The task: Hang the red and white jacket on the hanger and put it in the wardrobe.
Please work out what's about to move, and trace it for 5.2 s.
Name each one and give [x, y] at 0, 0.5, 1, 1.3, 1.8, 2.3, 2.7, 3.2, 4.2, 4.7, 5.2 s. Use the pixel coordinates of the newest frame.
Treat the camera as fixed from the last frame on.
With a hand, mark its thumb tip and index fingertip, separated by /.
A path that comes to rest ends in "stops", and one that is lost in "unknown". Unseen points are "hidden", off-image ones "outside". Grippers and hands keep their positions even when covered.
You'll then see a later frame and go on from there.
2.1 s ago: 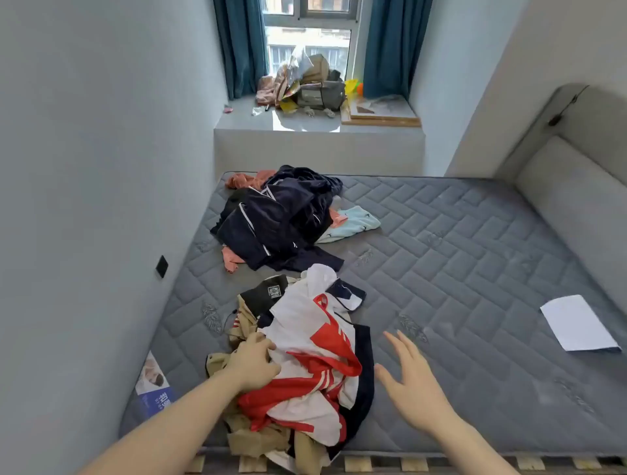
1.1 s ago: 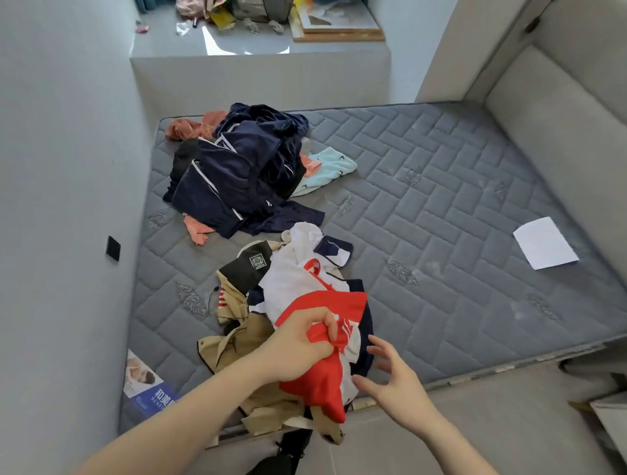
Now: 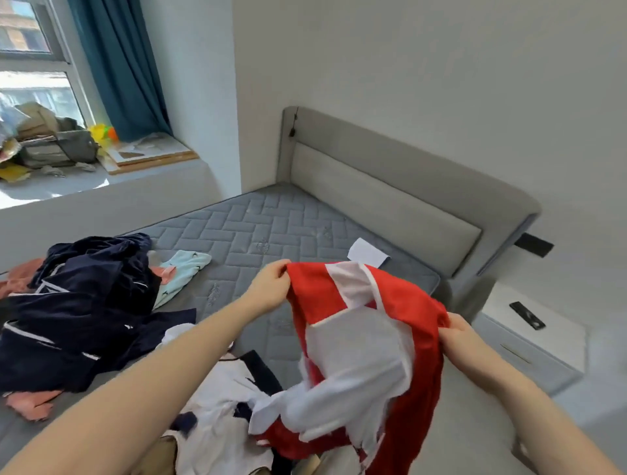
red and white jacket: [358, 357] [441, 369] [613, 410] outside outside outside outside outside outside outside outside
left hand: [294, 271]/[295, 283] [529, 294]/[492, 293] [522, 349]/[523, 358] outside outside outside outside outside outside outside outside
right hand: [426, 339]/[411, 334] [508, 332]/[500, 328] outside outside outside outside outside outside outside outside outside

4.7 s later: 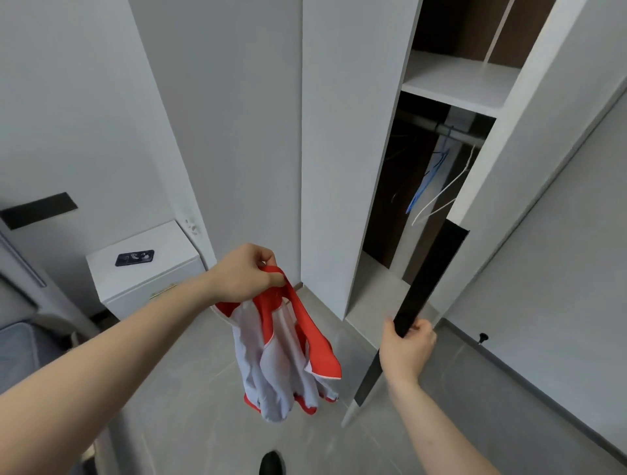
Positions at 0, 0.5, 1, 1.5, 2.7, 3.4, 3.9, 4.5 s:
red and white jacket: [279, 348] [221, 396] [159, 302] [217, 202] [173, 199] [166, 186] [229, 167] [280, 148]
purple hanger: hidden hidden hidden hidden [358, 142] [358, 142] [358, 142] [373, 135]
white wardrobe door with black handle: [495, 211] [448, 242] [448, 242] [448, 242] [448, 242] [448, 242] [448, 242] hidden
plain white wardrobe door: [345, 157] [345, 157] [345, 157] [348, 104] [248, 88] [223, 87] stops
left hand: [282, 277]/[268, 279] [224, 290]/[203, 300] [198, 213]/[162, 223] [227, 143]/[201, 151] [196, 151]/[169, 153] [166, 149]/[160, 146] [239, 134]/[234, 133] [277, 128]/[275, 126]
right hand: [388, 319]/[402, 323] [302, 346]/[328, 335] [308, 230]/[333, 217] [353, 158]/[386, 152] [248, 155]/[258, 154] [215, 170]/[213, 170] [334, 172]/[331, 166] [350, 150]/[363, 156]

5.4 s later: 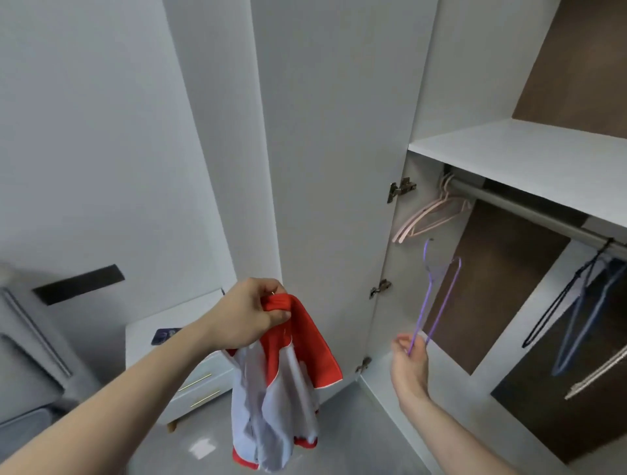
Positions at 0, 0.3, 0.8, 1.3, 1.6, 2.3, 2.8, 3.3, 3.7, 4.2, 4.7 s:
red and white jacket: [279, 377] outside outside outside outside outside outside outside [85, 461] [146, 454] [239, 430]
purple hanger: [436, 294] [316, 347] [257, 352] [105, 464] [129, 441] outside outside [108, 428] [81, 421] [41, 287] [246, 263]
left hand: [287, 313]/[284, 311] [234, 394]/[230, 396] outside [15, 437]/[15, 446] outside outside outside outside outside outside [196, 326]/[179, 330]
right hand: [394, 343]/[398, 338] [274, 448]/[302, 424] [249, 463]/outside [223, 459]/outside [258, 427]/[260, 471] [186, 463]/outside outside outside [272, 336]/[262, 337] outside [311, 359]/[356, 382]

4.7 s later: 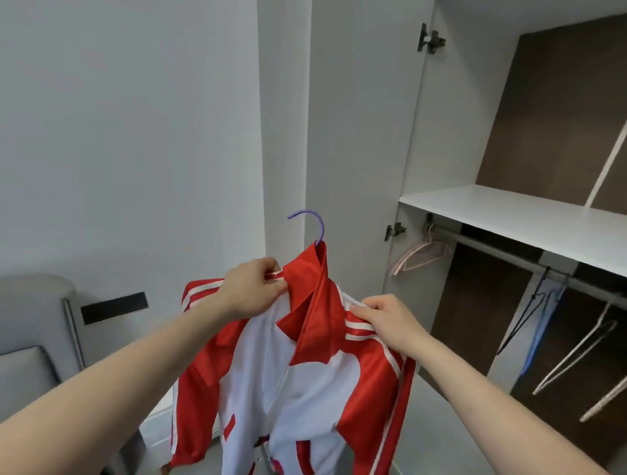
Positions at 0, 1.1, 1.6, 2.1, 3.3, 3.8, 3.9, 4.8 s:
red and white jacket: [294, 367] [456, 348] [452, 313] [454, 330] [458, 311] stops
purple hanger: [319, 240] [493, 258] [486, 254] [482, 251] stops
black hanger: [524, 315] [524, 315] [524, 315] [524, 315] [524, 315] [536, 307] [531, 308] [477, 290]
left hand: [283, 281]/[270, 286] [426, 220]/[431, 202] [433, 222]/[445, 200] [434, 222]/[448, 207] [402, 276]/[413, 264] [381, 284]/[389, 276] [381, 283]/[389, 274] [335, 309]/[342, 296]
right hand: [348, 305]/[374, 326] [472, 309]/[463, 315] [476, 272]/[473, 276] [464, 289]/[465, 296] [482, 322]/[511, 323] [503, 327]/[531, 317] [505, 329]/[514, 323] [460, 297]/[458, 295]

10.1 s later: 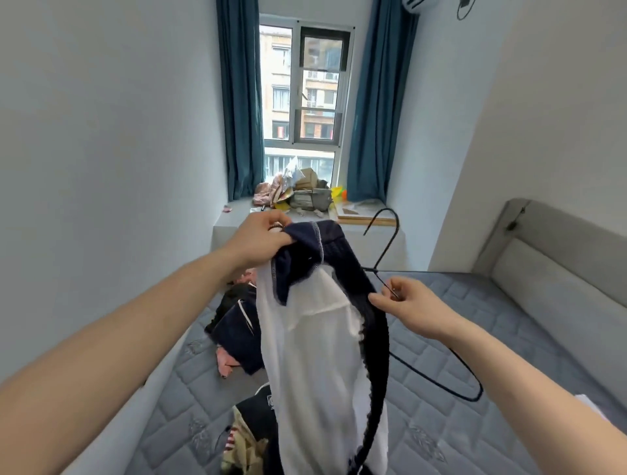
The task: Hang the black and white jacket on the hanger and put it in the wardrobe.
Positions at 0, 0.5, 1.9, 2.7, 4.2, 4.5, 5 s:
black and white jacket: [323, 348] [315, 329] [332, 370] [313, 332] [338, 365] [331, 360] [386, 403]
black hanger: [402, 313] [342, 377] [402, 390] [385, 372] [418, 255] [459, 254] [418, 275]
left hand: [295, 236]/[295, 237] [337, 182]/[329, 191] [364, 241]/[372, 257] [306, 206]/[295, 220] [321, 366]/[330, 371] [303, 332]/[292, 330] [390, 361]/[394, 340]
right hand: [367, 295]/[392, 302] [313, 387]/[338, 391] [357, 376]/[390, 361] [384, 322]/[392, 325] [402, 242]/[420, 237] [442, 264]/[457, 261] [424, 283]/[428, 271]

